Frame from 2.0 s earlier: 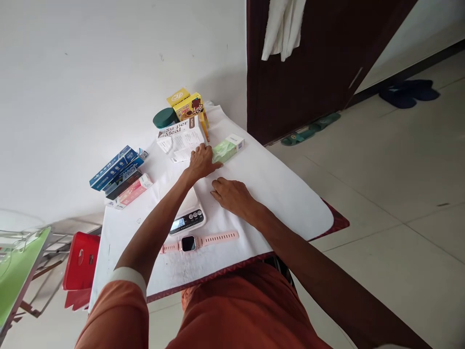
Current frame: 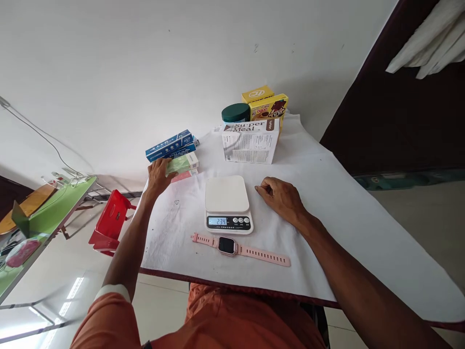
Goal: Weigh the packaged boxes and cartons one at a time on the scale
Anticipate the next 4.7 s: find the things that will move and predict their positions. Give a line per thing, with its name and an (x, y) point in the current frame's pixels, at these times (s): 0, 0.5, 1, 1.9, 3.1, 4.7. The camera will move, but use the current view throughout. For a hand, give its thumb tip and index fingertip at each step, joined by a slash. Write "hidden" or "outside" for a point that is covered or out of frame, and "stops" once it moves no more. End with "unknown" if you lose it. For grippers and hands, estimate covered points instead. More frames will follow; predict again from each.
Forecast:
white Super Meal box: (250, 142) (250, 142) (249, 144) (221, 175) (231, 183) (201, 157)
left hand: (177, 172)/(174, 161) (189, 180)/(187, 172) (197, 192)/(199, 188) (197, 195)/(200, 192) (196, 194)/(200, 194) (201, 197)/(206, 197)
right hand: (258, 187)/(265, 193) (258, 187)/(266, 192) (253, 149)/(276, 120) (235, 177)/(254, 148) (272, 183)/(259, 178) (196, 167)/(212, 155)

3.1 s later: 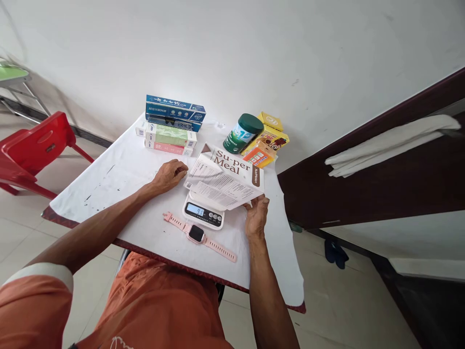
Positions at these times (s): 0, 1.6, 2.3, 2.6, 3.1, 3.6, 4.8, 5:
white Super Meal box: (225, 179) (204, 139) stops
orange tissue pack: (259, 156) (259, 156) (258, 158) (261, 164) (268, 176) (216, 182) (161, 144) (154, 148)
left hand: (184, 172)/(186, 174) (186, 178)/(190, 179) (186, 178)/(190, 179) (186, 178)/(190, 178) (186, 179)/(190, 179) (185, 177)/(190, 179) (170, 156)/(157, 136) (161, 156)/(147, 141)
right hand: (266, 198)/(248, 186) (199, 146)/(214, 143) (248, 163)/(270, 149) unknown

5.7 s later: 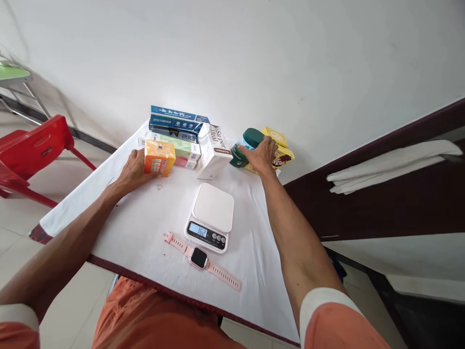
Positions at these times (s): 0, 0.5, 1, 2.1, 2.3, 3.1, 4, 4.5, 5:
green canister: (246, 146) (246, 148) (249, 165) (232, 202) (233, 202) (221, 174) (186, 164) stops
flat yellow chocolate snack box: (280, 157) (280, 157) (280, 157) (280, 157) (280, 157) (280, 157) (280, 157) (267, 160) (267, 169)
left hand: (160, 174)/(152, 154) (153, 170)/(152, 158) (154, 170)/(151, 160) (154, 170)/(148, 146) (152, 161)/(143, 136) (187, 229)/(182, 236) (182, 220)/(179, 224) (180, 214)/(178, 219) (180, 213)/(178, 217)
right hand: (239, 149)/(259, 138) (240, 145)/(262, 138) (245, 163)/(271, 152) (239, 209)/(261, 171) (280, 201)/(286, 166) (215, 185)/(242, 142) (248, 152)/(278, 139) (261, 153)/(294, 150) (263, 175)/(292, 162)

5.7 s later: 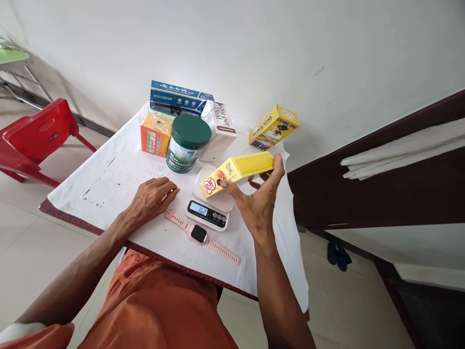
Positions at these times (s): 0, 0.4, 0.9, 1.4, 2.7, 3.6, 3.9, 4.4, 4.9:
flat yellow chocolate snack box: (237, 173) (239, 172) (240, 173) (242, 167) (144, 144) stops
tall yellow WATER carton: (274, 128) (274, 128) (274, 128) (274, 128) (274, 128) (276, 126) (279, 136) (271, 169) (238, 168)
left hand: (177, 189)/(176, 193) (186, 187)/(188, 173) (207, 185)/(205, 155) (231, 179)/(224, 159) (148, 163)/(115, 124) (175, 179)/(178, 171) (173, 177)/(177, 170) (174, 180)/(177, 177) (168, 181)/(171, 180)
right hand: (224, 181)/(275, 149) (233, 189)/(280, 156) (265, 188)/(280, 173) (249, 195)/(256, 187) (256, 187)/(261, 183) (268, 122)/(294, 121) (272, 135)/(295, 136) (272, 178)/(292, 162) (230, 186)/(254, 159)

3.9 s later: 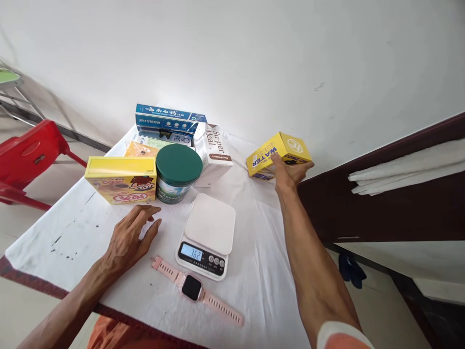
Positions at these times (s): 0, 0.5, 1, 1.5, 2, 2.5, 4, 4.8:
tall yellow WATER carton: (278, 157) (274, 218) (232, 221) (233, 221) (235, 216) (209, 213) (116, 209) (112, 201)
left hand: (157, 219)/(162, 211) (158, 223)/(162, 218) (151, 225)/(156, 221) (202, 251)/(186, 204) (237, 247)/(205, 186) (205, 246)/(172, 195) (114, 233)/(100, 191) (146, 260)/(154, 245)
right hand: (271, 156)/(297, 158) (274, 232)/(298, 206) (221, 249)/(251, 204) (260, 232)/(258, 226) (247, 232)/(250, 227) (243, 234)/(245, 227) (246, 226)/(244, 224) (212, 152)/(230, 143)

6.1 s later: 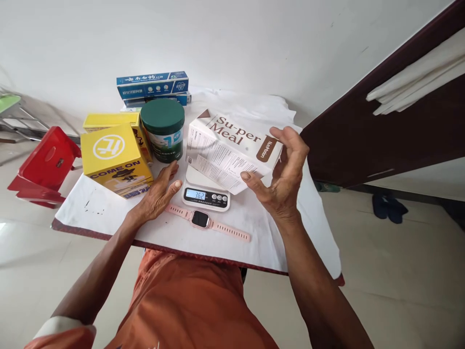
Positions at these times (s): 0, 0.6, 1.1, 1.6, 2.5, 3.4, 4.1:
white Super Meal box: (232, 151) (231, 153) (230, 151) (228, 150) (252, 104) (246, 98) (235, 83)
pink smartwatch: (201, 219) (201, 219) (201, 219) (197, 226) (213, 160) (214, 215) (212, 226)
left hand: (180, 182)/(178, 161) (202, 225)/(205, 208) (200, 223)/(208, 213) (191, 231)/(198, 228) (206, 154)/(222, 152) (214, 228)/(226, 207) (207, 230)/(219, 221)
right hand: (240, 173)/(278, 130) (260, 183)/(285, 153) (231, 167)/(268, 128) (231, 171)/(261, 130) (255, 107)/(279, 100) (243, 107)/(267, 91) (219, 98)/(239, 68)

